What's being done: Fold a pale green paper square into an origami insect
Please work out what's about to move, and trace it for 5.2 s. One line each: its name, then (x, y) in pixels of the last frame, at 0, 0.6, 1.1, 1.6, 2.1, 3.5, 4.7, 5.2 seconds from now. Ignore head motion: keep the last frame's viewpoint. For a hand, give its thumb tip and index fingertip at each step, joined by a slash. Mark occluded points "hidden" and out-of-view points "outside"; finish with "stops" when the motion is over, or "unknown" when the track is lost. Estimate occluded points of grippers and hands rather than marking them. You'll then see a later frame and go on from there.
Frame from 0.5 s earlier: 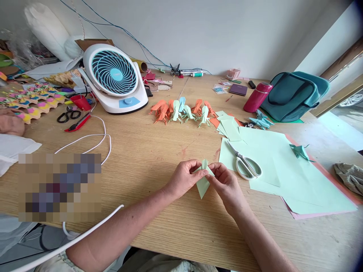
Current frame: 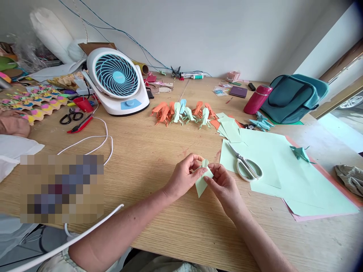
pale green folded paper: (202, 181) (201, 179) (203, 179) (207, 173) (203, 163) (205, 187) stops
left hand: (207, 168)/(204, 163) (208, 171)/(204, 168) (209, 168)/(199, 174) (206, 162)/(202, 165) (209, 168)/(209, 168) (209, 171)/(207, 174) stops
right hand: (205, 175)/(208, 169) (201, 178)/(203, 176) (198, 180)/(203, 187) (206, 175)/(207, 184) (207, 179)/(207, 158) (209, 174)/(210, 176) stops

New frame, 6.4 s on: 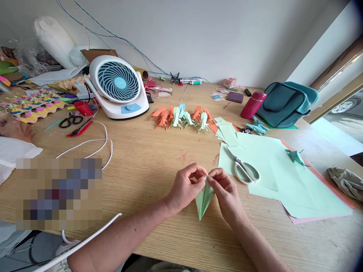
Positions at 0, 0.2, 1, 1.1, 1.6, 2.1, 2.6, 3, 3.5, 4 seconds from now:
pale green folded paper: (204, 197) (204, 198) (204, 196) (205, 195) (208, 191) (206, 193) (210, 193) stops
left hand: (205, 179)/(206, 180) (205, 179)/(207, 180) (207, 175)/(205, 179) (209, 175)/(206, 177) (210, 172)/(208, 175) (211, 175)/(206, 180) (212, 177)/(207, 182) (212, 179)/(206, 182) stops
right hand: (208, 176)/(210, 180) (209, 177)/(210, 180) (208, 177)/(209, 178) (209, 177)/(210, 178) (208, 178)/(209, 180) (207, 178)/(208, 182) (207, 178)/(210, 185) (206, 179)/(209, 185) (206, 183)/(205, 184) (206, 183)/(207, 187)

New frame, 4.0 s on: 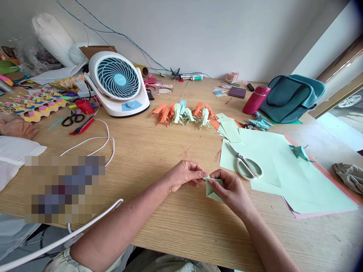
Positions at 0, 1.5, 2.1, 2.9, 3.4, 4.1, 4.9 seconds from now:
pale green folded paper: (212, 190) (212, 188) (212, 186) (210, 186) (222, 179) (208, 179) (208, 180)
left hand: (211, 175)/(205, 178) (206, 171)/(204, 177) (207, 170)/(203, 177) (207, 170)/(203, 176) (219, 179)/(214, 173) (205, 174)/(211, 158) (213, 177)/(205, 180)
right hand: (208, 179)/(208, 183) (208, 177)/(209, 181) (210, 176)/(211, 179) (208, 177)/(208, 180) (218, 177)/(218, 179) (211, 173)/(212, 170) (216, 171)/(216, 172)

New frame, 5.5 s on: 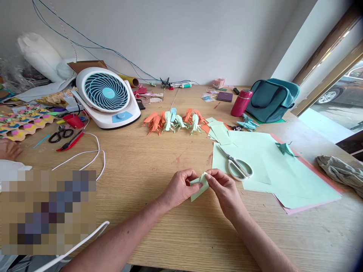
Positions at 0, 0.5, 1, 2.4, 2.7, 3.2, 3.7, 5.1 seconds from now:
right hand: (206, 175)/(205, 176) (205, 177)/(205, 177) (205, 177)/(203, 175) (208, 179)/(207, 183) (209, 179)/(206, 182) (211, 181)/(211, 188) (211, 176)/(210, 180) (202, 177)/(203, 180)

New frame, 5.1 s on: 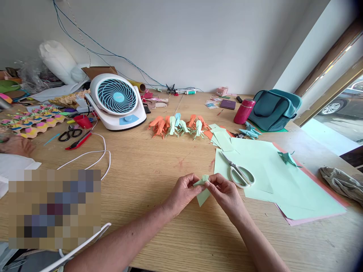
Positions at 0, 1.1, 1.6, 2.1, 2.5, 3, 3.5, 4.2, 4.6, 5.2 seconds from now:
pale green folded paper: (203, 190) (200, 189) (200, 189) (199, 188) (199, 191) (199, 189) (199, 190) (201, 187) (199, 186) (202, 180)
left hand: (211, 185)/(199, 189) (197, 173)/(198, 176) (196, 173)/(197, 177) (196, 170)/(199, 175) (198, 174)/(195, 178) (197, 171)/(195, 176) (201, 178)/(194, 183) (204, 180)/(197, 185) (205, 179)/(196, 185) (207, 177)/(199, 180)
right hand: (205, 182)/(206, 185) (198, 188)/(205, 193) (198, 188)/(206, 194) (199, 187)/(205, 193) (196, 191)/(204, 195) (197, 190)/(205, 194) (196, 189)/(201, 195) (201, 184)/(205, 198) (199, 185)/(199, 193) (198, 184)/(202, 196)

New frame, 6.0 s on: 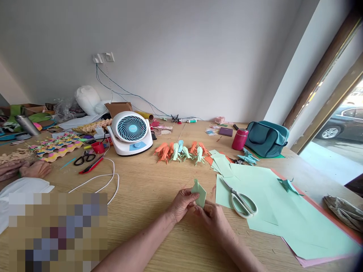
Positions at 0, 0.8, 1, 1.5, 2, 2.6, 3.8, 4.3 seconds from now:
pale green folded paper: (199, 193) (200, 208) (200, 217) (205, 208) (204, 201) (202, 199) (200, 200) (203, 208)
left hand: (200, 194)/(195, 200) (199, 203)/(199, 212) (202, 211)/(200, 219) (208, 205)/(209, 209) (202, 195)/(205, 203) (203, 196)/(204, 201) (198, 197)/(197, 185) (196, 204)/(206, 192)
right hand: (195, 207)/(207, 221) (205, 203)/(198, 203) (205, 207)/(197, 204) (208, 201)/(207, 207) (208, 198)/(209, 204) (207, 198)/(205, 192) stops

